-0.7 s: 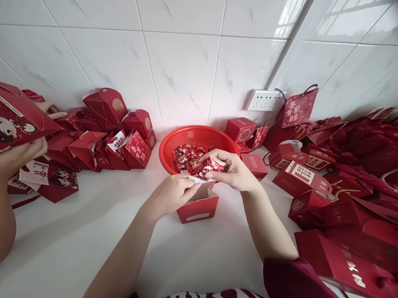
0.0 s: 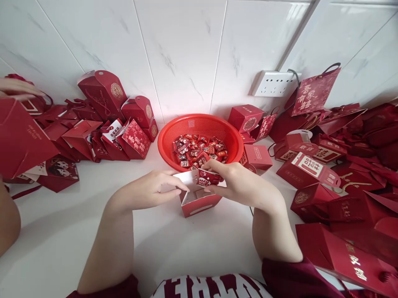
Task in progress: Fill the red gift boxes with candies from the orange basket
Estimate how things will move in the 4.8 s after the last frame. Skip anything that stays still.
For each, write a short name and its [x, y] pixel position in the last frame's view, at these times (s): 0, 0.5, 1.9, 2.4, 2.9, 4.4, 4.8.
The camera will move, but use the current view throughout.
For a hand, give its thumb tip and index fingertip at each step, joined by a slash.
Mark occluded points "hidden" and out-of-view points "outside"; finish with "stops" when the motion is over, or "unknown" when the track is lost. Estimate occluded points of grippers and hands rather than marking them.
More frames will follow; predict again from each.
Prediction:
red gift box with oval window: [199, 197] [196, 197] [199, 201] [199, 201] [199, 201] [199, 209] [198, 209]
red wrapped candy: hidden hidden [218, 138] [250, 143] [224, 165] [210, 190] [209, 191]
right hand: [208, 188]/[203, 176] [211, 179]/[202, 179] [214, 141]/[211, 140] [243, 147]/[240, 143] [231, 170]/[215, 165] [215, 194]/[203, 192] [216, 195]/[204, 194]

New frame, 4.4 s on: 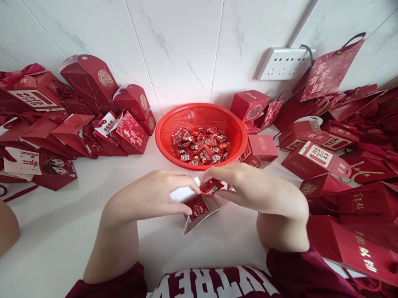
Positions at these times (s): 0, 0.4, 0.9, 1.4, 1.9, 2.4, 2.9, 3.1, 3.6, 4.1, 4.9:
red gift box with oval window: [200, 207] [200, 206] [199, 195] [194, 184] [195, 188] [195, 201] [198, 208] [194, 196] [193, 198] [191, 189] [194, 211]
red wrapped candy: hidden hidden hidden hidden hidden hidden hidden [202, 140] [200, 175] hidden hidden
left hand: [193, 211]/[202, 198] [193, 208]/[202, 199] [185, 180]/[208, 186] [175, 171]/[182, 184] [176, 180]/[181, 193] [190, 198]/[214, 179] [187, 209]/[219, 196] [187, 189]/[211, 170] [193, 171]/[190, 182] [175, 147]/[174, 156] [189, 198]/[175, 215]
right hand: [218, 190]/[205, 189] [219, 192]/[206, 191] [217, 186]/[209, 189] [219, 143]/[211, 143] [207, 150]/[200, 148] [203, 153]/[196, 145] [202, 151]/[198, 147] [202, 145]/[203, 142] [206, 181]/[199, 175] [222, 162]/[216, 161] [234, 150]/[226, 151]

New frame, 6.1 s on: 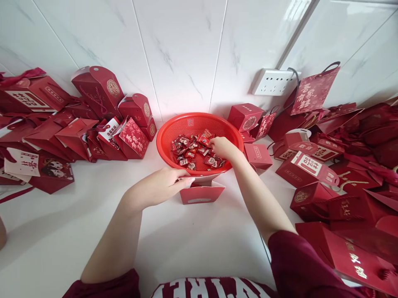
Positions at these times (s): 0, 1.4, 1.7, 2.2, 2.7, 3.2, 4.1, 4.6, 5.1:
red gift box with oval window: [201, 190] [199, 197] [199, 197] [199, 197] [199, 197] [199, 197] [199, 197] [197, 195] [198, 191]
red candy packet with black character: hidden [199, 158] [198, 172] [198, 173] [200, 168] [199, 158] [202, 169] [196, 177] hidden
left hand: [193, 178]/[197, 181] [197, 174]/[186, 177] [193, 176]/[185, 189] [191, 174]/[184, 190] [194, 174]/[197, 180] [192, 173]/[190, 174] [180, 169]/[187, 180] [179, 180]/[187, 185] [182, 179]/[188, 185]
right hand: [214, 147]/[209, 150] [194, 164]/[198, 153] [208, 161]/[201, 162] [210, 159]/[212, 169] [214, 155]/[213, 163] [206, 165]/[205, 153] [207, 176]/[201, 154] [203, 180]/[194, 170] [203, 180]/[206, 189]

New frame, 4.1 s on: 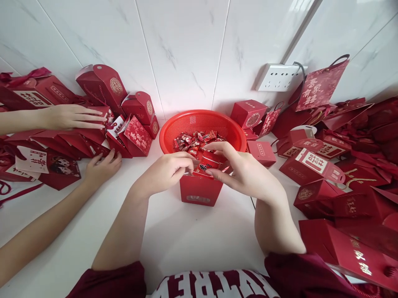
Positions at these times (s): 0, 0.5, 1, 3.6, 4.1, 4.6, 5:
red gift box with oval window: [200, 189] [201, 190] [202, 186] [200, 190] [173, 196] [132, 174] [109, 162]
red candy packet with black character: [205, 166] [199, 173] hidden hidden hidden hidden hidden
left hand: [183, 166]/[191, 176] [183, 176]/[190, 181] [185, 175]/[191, 181] [196, 180]/[188, 187] [172, 179]/[150, 183] unknown
right hand: [211, 172]/[205, 150] [206, 176]/[198, 167] [206, 176]/[210, 185] [206, 176]/[216, 187] [207, 177]/[202, 178] [209, 177]/[209, 180] [208, 177]/[208, 180]

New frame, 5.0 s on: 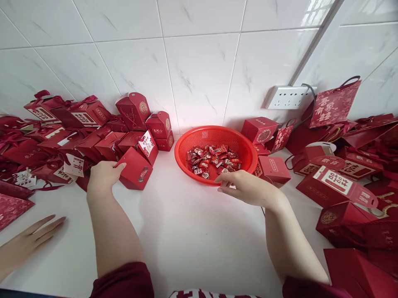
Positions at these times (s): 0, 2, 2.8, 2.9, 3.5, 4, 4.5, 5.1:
red gift box with cream label and rounded flaps: [272, 170] [266, 172] [268, 171] [267, 171] [266, 172] [271, 173] [233, 182] [216, 213]
left hand: [125, 165]/[121, 171] [202, 164]/[204, 167] [171, 153]/[165, 142] [171, 153]/[165, 142] [203, 182]/[204, 173] [203, 176]/[203, 166] [219, 196]/[216, 162] [207, 201]/[208, 202]
right hand: [220, 187]/[220, 190] [268, 165]/[267, 161] [268, 165]/[266, 162] [268, 165]/[267, 162] [258, 167]/[267, 158] [279, 156]/[276, 146] [248, 154]/[228, 155] [227, 216]/[214, 196]

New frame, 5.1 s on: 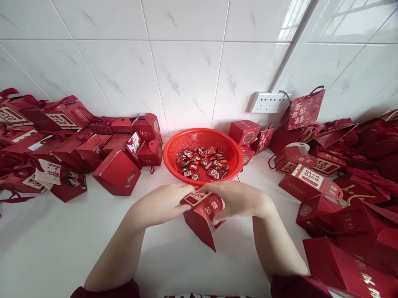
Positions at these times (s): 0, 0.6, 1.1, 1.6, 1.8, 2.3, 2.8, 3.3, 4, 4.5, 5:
red gift box with cream label and rounded flaps: [203, 215] [212, 236] [215, 242] [212, 233] [212, 232] [212, 225] [210, 184] [198, 173] [187, 167] [179, 165] [185, 172]
left hand: [195, 203]/[196, 205] [209, 235]/[204, 220] [198, 220]/[194, 228] [187, 200]/[183, 201] [186, 200]/[183, 199] [190, 184]/[195, 173] [191, 179]/[197, 166] [178, 161]/[164, 178] [167, 155]/[158, 174] [155, 162]/[160, 162] [181, 192]/[190, 172]
right hand: [215, 217]/[203, 198] [214, 216]/[197, 202] [212, 234]/[201, 212] [213, 275]/[195, 250] [210, 258]/[198, 248] [210, 196]/[220, 204] [228, 167]/[236, 182] [224, 160]/[218, 166] [214, 176]/[208, 178] [205, 175]/[212, 179] [203, 175]/[212, 193]

